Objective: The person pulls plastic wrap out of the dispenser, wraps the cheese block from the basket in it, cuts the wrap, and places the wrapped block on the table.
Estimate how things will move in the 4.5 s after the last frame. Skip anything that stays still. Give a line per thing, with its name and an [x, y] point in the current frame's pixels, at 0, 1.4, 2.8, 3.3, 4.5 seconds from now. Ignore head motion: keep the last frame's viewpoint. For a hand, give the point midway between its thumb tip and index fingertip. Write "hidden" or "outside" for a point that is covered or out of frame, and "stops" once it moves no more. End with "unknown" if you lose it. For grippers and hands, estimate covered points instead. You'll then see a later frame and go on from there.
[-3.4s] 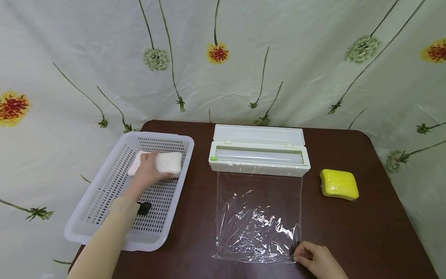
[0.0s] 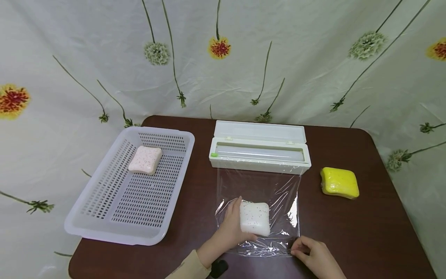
clear plastic wrap sheet: [258, 212] [257, 210] [257, 203] stops
left hand: [239, 216] [210, 240] [206, 218] [211, 221] [217, 228]
right hand: [282, 251] [285, 253] [284, 226] [283, 226] [277, 233]

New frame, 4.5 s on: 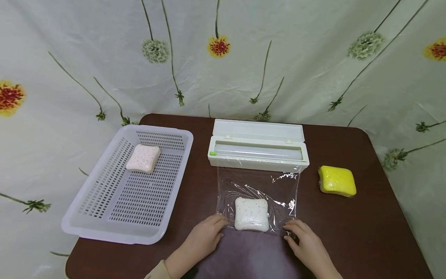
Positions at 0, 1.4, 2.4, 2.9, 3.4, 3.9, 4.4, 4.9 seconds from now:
white speckled cheese block: [252, 215] [251, 212] [253, 190] [253, 184] [253, 181] [253, 177] stops
clear plastic wrap sheet: [257, 201] [257, 198] [258, 189] [257, 185] [257, 182] stops
left hand: [216, 227] [210, 218] [214, 181] [218, 177] [215, 171] [213, 168] [214, 166] [210, 164]
right hand: [276, 232] [281, 222] [284, 184] [276, 180] [279, 174] [278, 170] [286, 164] [287, 163]

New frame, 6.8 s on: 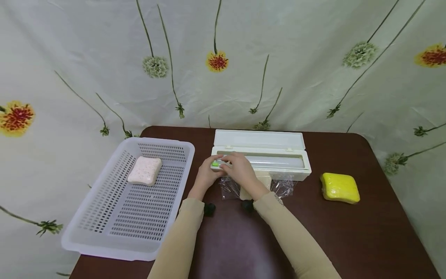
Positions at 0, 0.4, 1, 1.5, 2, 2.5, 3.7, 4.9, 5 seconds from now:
small green cutter slider: [215, 164] [214, 165] [221, 164] [257, 166] [286, 168] [307, 168] stops
left hand: [216, 163] [213, 164] [216, 164] [217, 164] [217, 164] [217, 163] [212, 176] [214, 184] [214, 184]
right hand: [213, 163] [205, 164] [212, 164] [247, 167] [276, 168] [298, 168] [287, 176] [283, 185] [283, 185]

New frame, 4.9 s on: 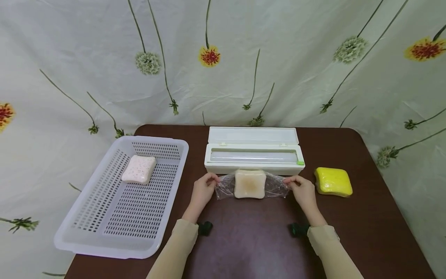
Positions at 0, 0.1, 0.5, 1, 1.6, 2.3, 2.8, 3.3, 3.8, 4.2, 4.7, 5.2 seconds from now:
white speckled cheese block: [249, 184] [250, 184] [250, 183] [249, 184] [252, 201] [253, 208] stops
clear plastic wrap sheet: [252, 185] [251, 186] [252, 184] [252, 186] [254, 202] [255, 209] [255, 209] [255, 208] [255, 210] [254, 210] [252, 207] [252, 207]
left hand: [209, 181] [209, 181] [213, 181] [213, 181] [215, 200] [217, 206] [216, 205] [214, 196] [215, 198] [238, 229] [234, 236] [236, 234]
right hand: [277, 181] [277, 181] [276, 180] [274, 182] [280, 193] [281, 204] [282, 206] [282, 214] [277, 226] [266, 233] [247, 240] [239, 241]

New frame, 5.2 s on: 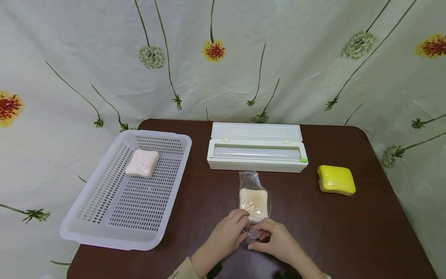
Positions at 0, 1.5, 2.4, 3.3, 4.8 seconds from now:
left hand: [237, 230] [236, 200] [235, 188] [239, 186] [243, 199]
right hand: [240, 237] [257, 200] [253, 189] [250, 189] [246, 201]

